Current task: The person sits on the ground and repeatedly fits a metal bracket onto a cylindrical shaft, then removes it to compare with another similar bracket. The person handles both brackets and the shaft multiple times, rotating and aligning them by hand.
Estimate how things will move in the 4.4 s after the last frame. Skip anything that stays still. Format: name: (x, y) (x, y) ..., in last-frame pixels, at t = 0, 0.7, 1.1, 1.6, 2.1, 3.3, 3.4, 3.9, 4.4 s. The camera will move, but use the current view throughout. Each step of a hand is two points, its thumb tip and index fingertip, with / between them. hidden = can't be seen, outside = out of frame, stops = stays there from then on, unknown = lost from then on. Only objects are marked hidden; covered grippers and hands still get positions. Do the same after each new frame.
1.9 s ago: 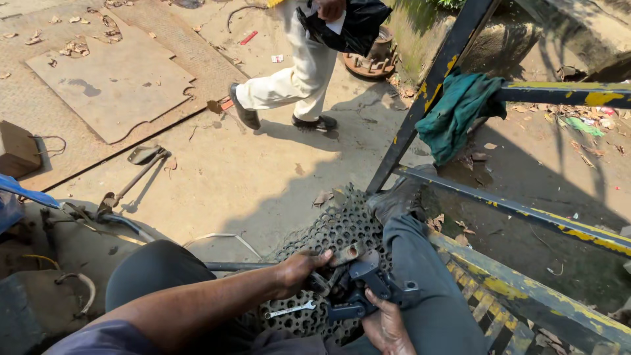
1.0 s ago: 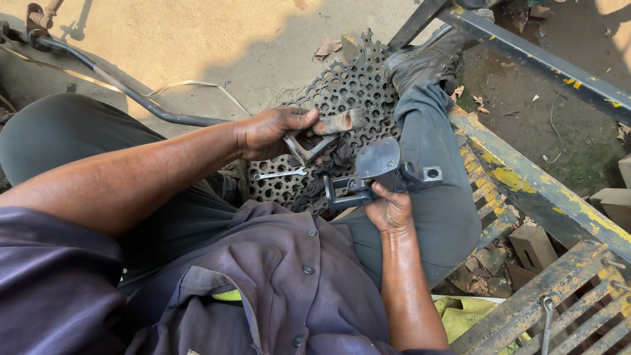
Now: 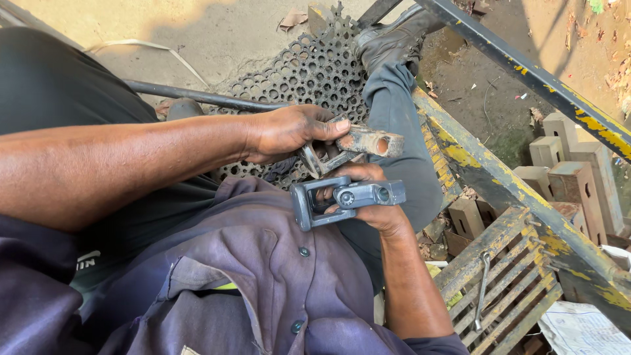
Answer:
dark grey hinged metal bracket: (347, 197) (352, 212) (365, 191) (356, 174) (363, 184) (313, 163) (288, 161) (251, 158) (272, 162)
old rusty metal bracket: (353, 148) (358, 168) (353, 111) (331, 92) (335, 96) stops
long bent metal shaft with flange: (148, 88) (148, 88) (148, 88) (148, 88) (148, 88) outside outside outside outside
left hand: (346, 124)/(349, 148) (362, 151)/(356, 162) (352, 100)/(344, 111) (336, 101)/(318, 91) (323, 102)/(327, 92) (187, 160)/(187, 148) (188, 163)/(188, 150) (194, 174)/(204, 155) (213, 203)/(209, 130)
right hand: (327, 215)/(329, 193) (341, 222)/(340, 192) (367, 210)/(353, 181) (341, 189)/(348, 172) (351, 196)/(362, 178) (303, 180)/(303, 158) (284, 180)/(287, 153) (266, 172)/(262, 150) (271, 180)/(266, 150)

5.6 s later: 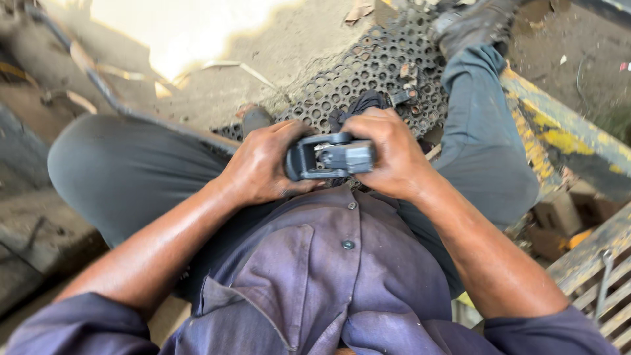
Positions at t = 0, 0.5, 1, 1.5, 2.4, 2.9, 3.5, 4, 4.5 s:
dark grey hinged metal bracket: (330, 158) (320, 149) (325, 145) (331, 153) (289, 143) (266, 148) (312, 166) (340, 162) (343, 156)
long bent metal shaft with flange: (148, 118) (146, 113) (145, 112) (151, 117) hidden hidden hidden (181, 134) (211, 138)
left hand: (319, 183)/(310, 136) (307, 181)/(301, 133) (308, 178)/(300, 131) (315, 188)/(309, 139) (272, 194)/(268, 161) (251, 179)/(248, 174) (290, 196)/(292, 146) (318, 193)/(311, 141) (326, 189)/(318, 138)
right hand: (352, 162)/(346, 139) (372, 148)/(357, 99) (390, 119)/(352, 109) (393, 117)/(355, 119) (422, 141)/(419, 121) outside outside (581, 190)/(575, 195) (512, 287)/outside

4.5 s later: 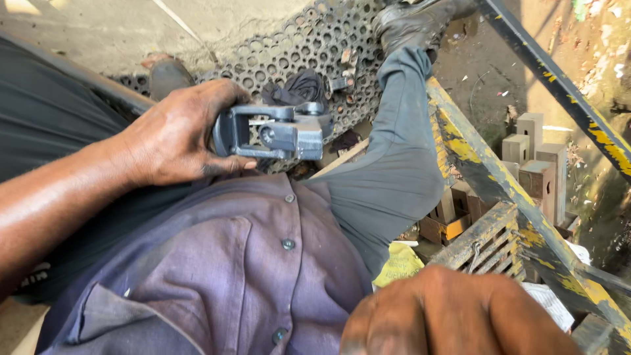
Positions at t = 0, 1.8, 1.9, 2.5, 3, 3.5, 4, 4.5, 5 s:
dark grey hinged metal bracket: (274, 132) (281, 124) (281, 124) (281, 115) (279, 114) (277, 116) (272, 116) (282, 82) (369, 151)
long bent metal shaft with flange: (84, 77) (134, 108) (131, 109) (16, 63) outside outside (9, 62) (60, 74) (108, 123)
right hand: (482, 318)/outside (247, 148)/(232, 78) (247, 147)/(231, 77) (257, 139)/(237, 78) (256, 137)/(232, 82) (257, 139)/(230, 86) (257, 140)/(232, 88) (261, 102)/(234, 57) (337, 181)/(298, 110)

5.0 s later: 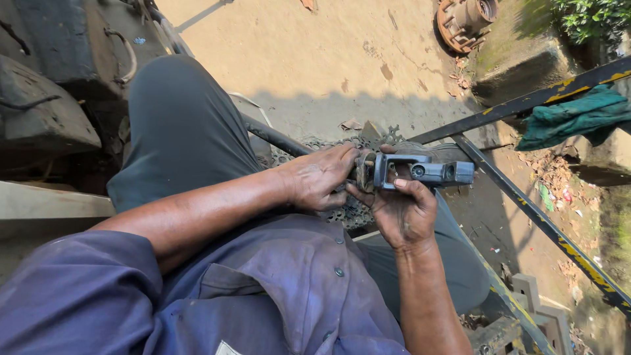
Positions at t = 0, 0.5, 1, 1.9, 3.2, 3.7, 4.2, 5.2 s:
dark grey hinged metal bracket: (422, 172) (463, 188) (435, 182) (428, 189) outside outside outside outside
long bent metal shaft with flange: (266, 134) (280, 137) (289, 145) (292, 138) (239, 41) (255, 49) stops
small threaded bolt: hidden (370, 168) (373, 184) hidden outside outside outside outside
left hand: (346, 196)/(354, 163) (358, 189)/(364, 159) (356, 201)/(366, 166) (340, 203)/(356, 167) (479, 7)/outside outside outside outside
right hand: (401, 184)/(382, 148) (428, 192)/(425, 158) (403, 188)/(394, 163) (383, 187)/(376, 169) outside outside outside outside

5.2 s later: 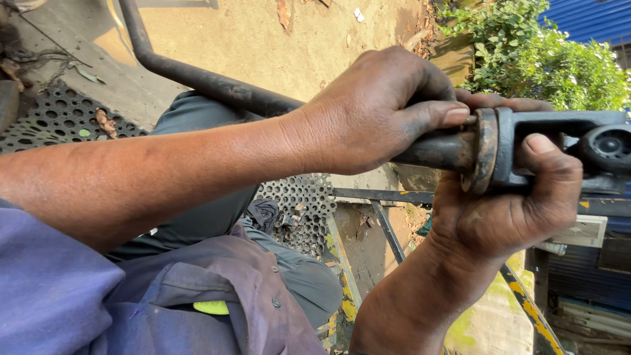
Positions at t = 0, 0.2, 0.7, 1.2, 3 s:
dark grey hinged metal bracket: (572, 150) (580, 149) (591, 151) (578, 149) hidden
right hand: (543, 158)/(514, 111) (538, 151)/(508, 106) (541, 144)/(508, 106) (538, 149)/(508, 111) (420, 228)/(426, 189)

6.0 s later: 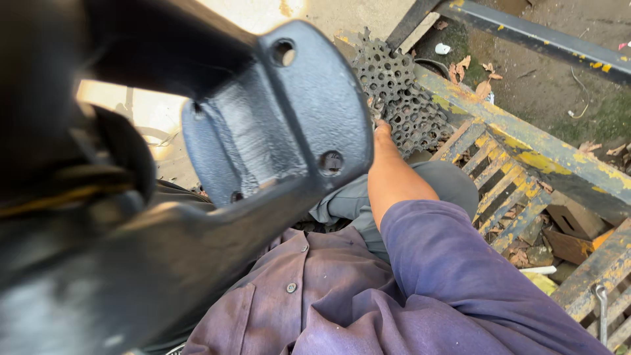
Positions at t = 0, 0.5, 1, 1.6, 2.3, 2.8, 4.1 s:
old rusty metal bracket: (376, 108) (370, 112) (366, 75) (353, 117) (388, 112) (382, 114) (350, 124)
right hand: (367, 100)/(365, 113) (368, 96)/(360, 101) (344, 95)/(370, 78) (339, 123)/(350, 120) (389, 103)/(375, 93) (392, 116)/(367, 102) (355, 107)/(351, 108)

